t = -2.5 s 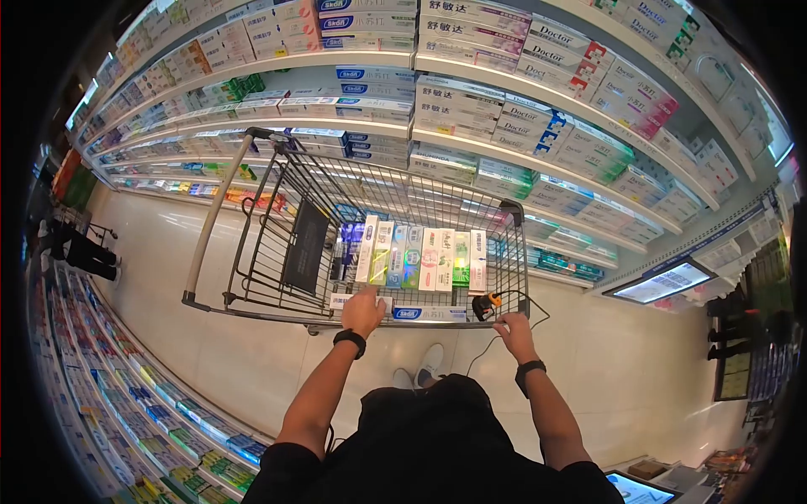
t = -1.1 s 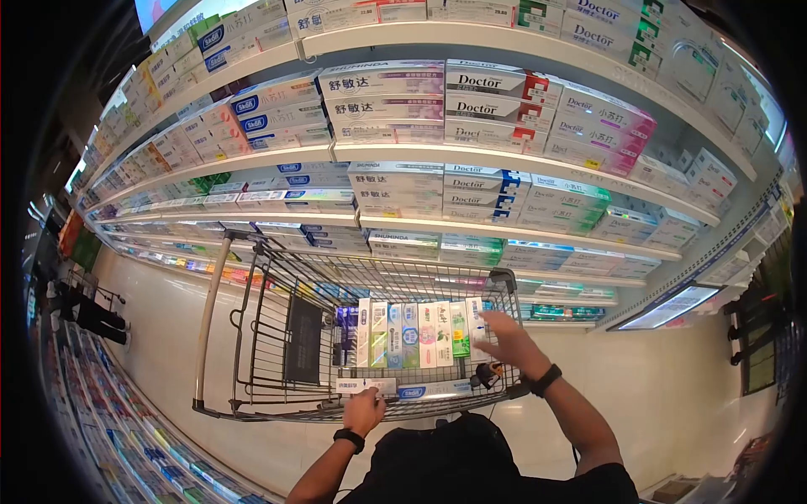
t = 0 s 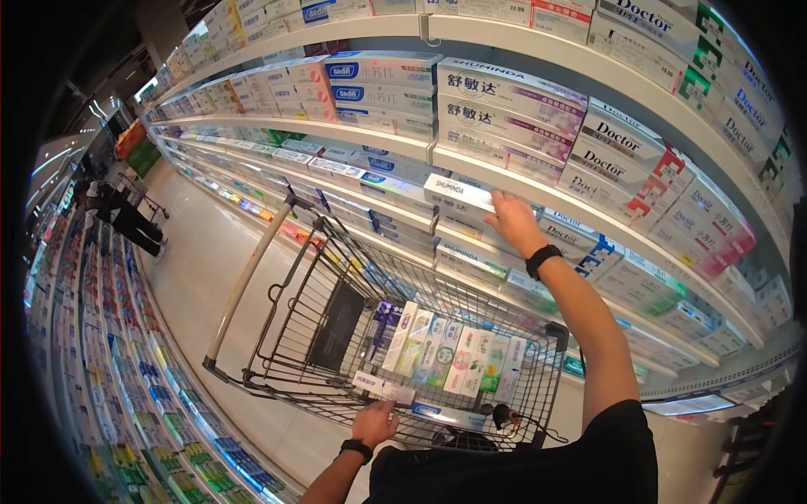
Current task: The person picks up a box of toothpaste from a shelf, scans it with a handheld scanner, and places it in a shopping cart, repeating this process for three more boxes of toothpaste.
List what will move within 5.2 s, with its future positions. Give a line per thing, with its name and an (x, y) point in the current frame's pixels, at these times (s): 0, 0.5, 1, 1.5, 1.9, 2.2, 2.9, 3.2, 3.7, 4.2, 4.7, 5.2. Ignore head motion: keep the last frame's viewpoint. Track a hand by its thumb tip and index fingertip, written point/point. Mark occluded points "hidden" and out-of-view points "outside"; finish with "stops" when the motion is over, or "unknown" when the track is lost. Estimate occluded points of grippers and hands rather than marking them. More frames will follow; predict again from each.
white Shuminda toothpaste box: (464, 197) (431, 335) (422, 387) (413, 384) (410, 383) (406, 383) (406, 384) (408, 385) (407, 385) (407, 393) (415, 392) (421, 393)
left hand: (396, 417)/(391, 405) (372, 343)/(374, 316) (363, 360)/(383, 351) (347, 348)/(373, 350) (343, 347)/(367, 347) (338, 347)/(363, 347) (338, 349)/(362, 350) (343, 353)/(364, 356) (335, 348)/(364, 356) (352, 373)/(360, 349) (360, 377)/(369, 352) (365, 371)/(378, 359)
right hand: (487, 218)/(495, 200) (464, 358)/(468, 330) (504, 398)/(526, 357) (476, 413)/(485, 390) (473, 413)/(479, 393) (468, 414)/(475, 394) (465, 413)/(477, 392) (468, 414)/(475, 393) (479, 410)/(479, 391) (480, 408)/(492, 386) (474, 413)/(482, 389) (477, 423)/(489, 395)

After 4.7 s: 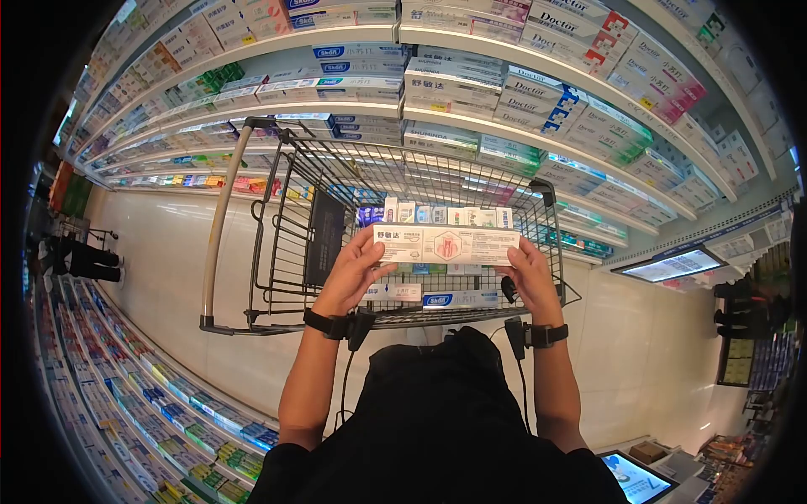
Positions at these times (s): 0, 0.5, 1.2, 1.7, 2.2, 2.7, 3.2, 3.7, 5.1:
white Shuminda toothpaste box: (445, 244) (454, 241) (426, 207) (396, 195) (394, 207) (407, 208) (404, 226) (418, 227) (398, 187)
black handheld barcode scanner: (509, 289) (509, 289) (509, 289) (509, 290) (533, 254) (569, 252) (526, 279) (515, 265) (516, 289)
left hand: (383, 247)/(381, 224) (388, 236)/(393, 225) (373, 215)/(366, 211) (356, 210)/(332, 205) (399, 220)/(360, 193) (349, 220)/(361, 214) (342, 238)/(358, 227) (354, 241)/(358, 224) (343, 211)/(345, 206)
right hand: (510, 249)/(504, 230) (516, 257)/(514, 232) (509, 268)/(521, 270) (511, 296)/(515, 292) (546, 265)/(547, 264) (550, 278)/(553, 267) (502, 320)/(507, 288) (503, 298)/(509, 282) (522, 292)/(525, 293)

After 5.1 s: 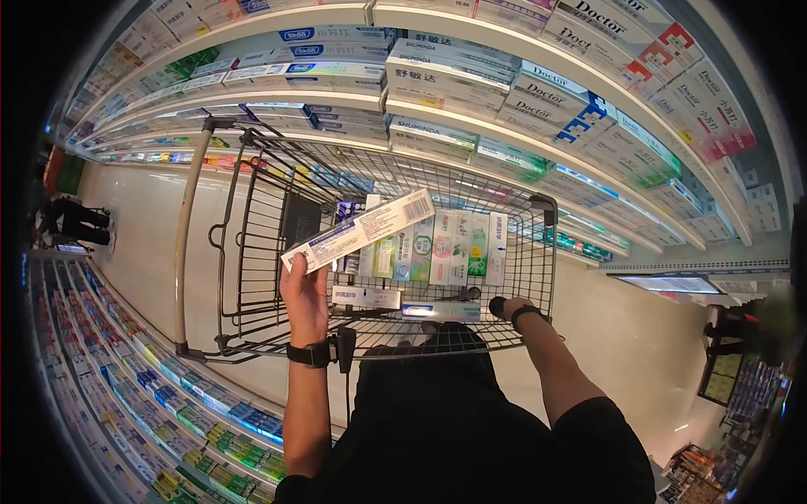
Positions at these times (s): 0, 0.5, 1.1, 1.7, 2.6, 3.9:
white Shuminda toothpaste box: (358, 232) (358, 238) (382, 294) (430, 295) (423, 221) (427, 226)
left hand: (297, 256)/(302, 242) (287, 263)/(295, 246) (303, 304)/(310, 274) (377, 316)/(361, 251) (381, 328)/(372, 311) (382, 331)/(370, 314)
right hand: (506, 312)/(510, 311) (483, 363)/(470, 338) outside (474, 332)/(466, 288) (438, 235)/(434, 217) (469, 93)/(473, 64)

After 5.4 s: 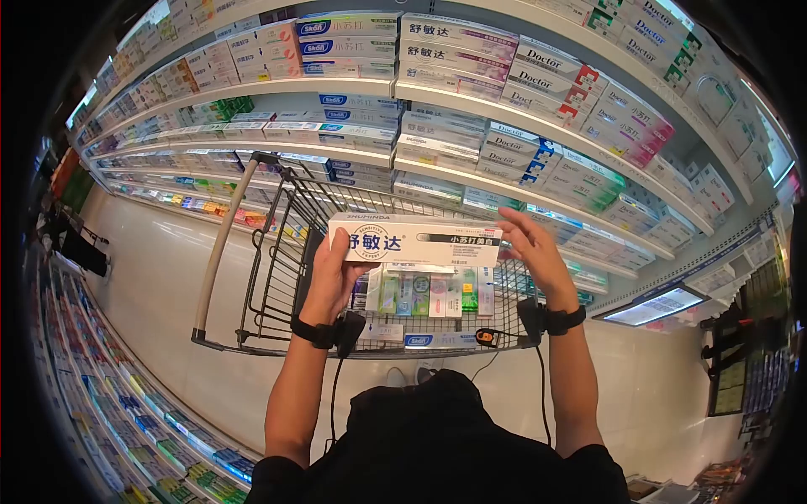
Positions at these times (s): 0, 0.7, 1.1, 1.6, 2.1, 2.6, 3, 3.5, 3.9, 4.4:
white Shuminda toothpaste box: (416, 242) (427, 261) (424, 265) (395, 281) (425, 274) (421, 271) (404, 273) (403, 272) (412, 276) (411, 275)
left hand: (338, 226)/(362, 222) (326, 247)/(366, 245) (333, 252)/(365, 256) (344, 266)/(363, 266) (351, 281)/(358, 257) (347, 273)/(355, 255) (330, 266)/(344, 262) (327, 254)/(334, 239) (341, 258)/(352, 253) (365, 293)/(356, 258)
right hand: (506, 234)/(501, 211) (493, 279)/(487, 262) (490, 285)/(490, 262) (432, 315)/(449, 273) (480, 286)/(471, 274) (479, 289)/(481, 267) (462, 290)/(468, 265) (470, 282)/(473, 262) (473, 282)/(484, 250) (469, 300)/(483, 245)

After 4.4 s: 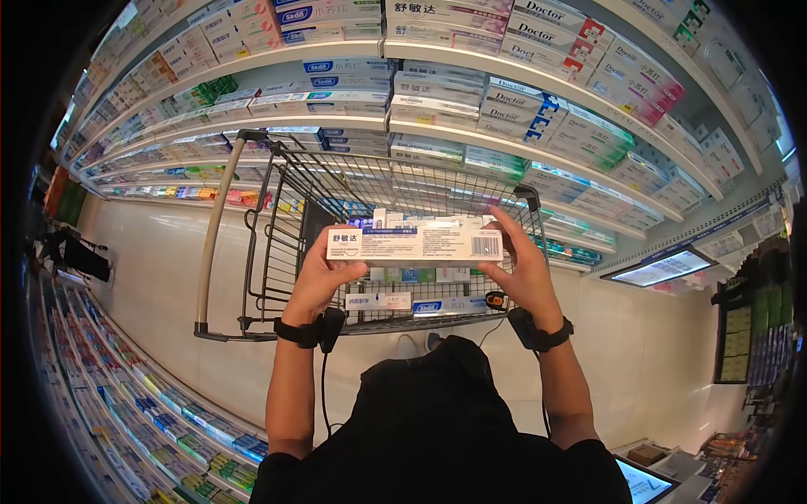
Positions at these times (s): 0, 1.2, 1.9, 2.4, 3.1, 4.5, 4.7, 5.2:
white Shuminda toothpaste box: (415, 243) (407, 276) (388, 228) (399, 225) (396, 235) (417, 242) (435, 261) (430, 241)
black handheld barcode scanner: (497, 300) (493, 297) (533, 230) (586, 256) (514, 271) (504, 295) stops
left hand: (366, 268)/(354, 230) (365, 241)/(350, 235) (339, 228)/(330, 217) (352, 245)/(335, 227) (350, 264)/(332, 244) (388, 223)/(375, 206) (426, 240)/(416, 218) (398, 284)/(387, 260)
right hand: (480, 268)/(492, 208) (484, 310)/(490, 304) (567, 249)/(556, 242) (561, 281)/(564, 252) (507, 303)/(508, 278) (497, 204)/(492, 184) (477, 261)/(462, 226) (442, 234)/(442, 215)

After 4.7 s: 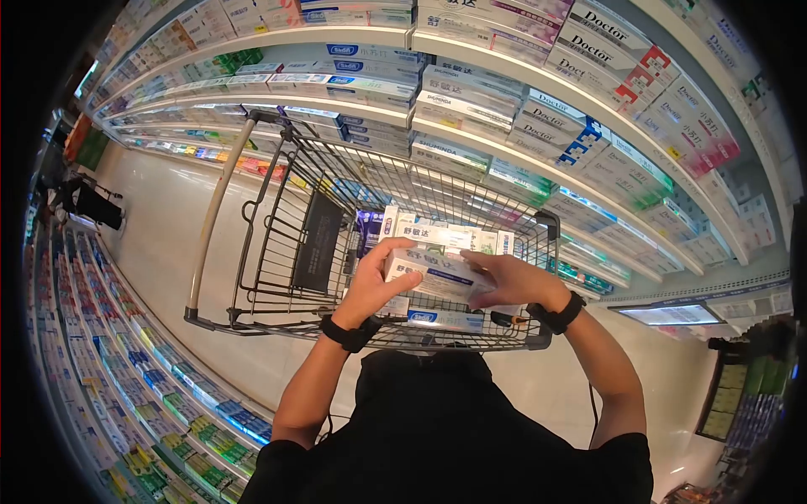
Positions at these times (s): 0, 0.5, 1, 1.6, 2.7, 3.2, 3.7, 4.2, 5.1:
white Shuminda toothpaste box: (439, 273) (440, 236) (433, 240) (431, 240) (459, 236) stops
white and blue Doctor toothpaste box: (565, 116) (565, 116) (565, 116) (565, 116) (565, 116) (565, 116) (565, 116) (565, 116) (553, 131)
left hand: (420, 277)/(414, 247) (390, 302)/(382, 275) (400, 322)/(395, 308) (400, 318)/(395, 310) (400, 327)/(395, 321) (420, 333)/(412, 330) (462, 334)/(453, 330) (476, 336)/(467, 331) (478, 333)/(471, 316)
right hand: (473, 304)/(466, 260) (451, 247)/(454, 227) (441, 244)/(441, 225) (445, 237)/(437, 220) (513, 342)/(517, 342) (531, 341)/(531, 341) (558, 340)/(558, 340) (591, 177)/(602, 149) (570, 155)/(577, 126)

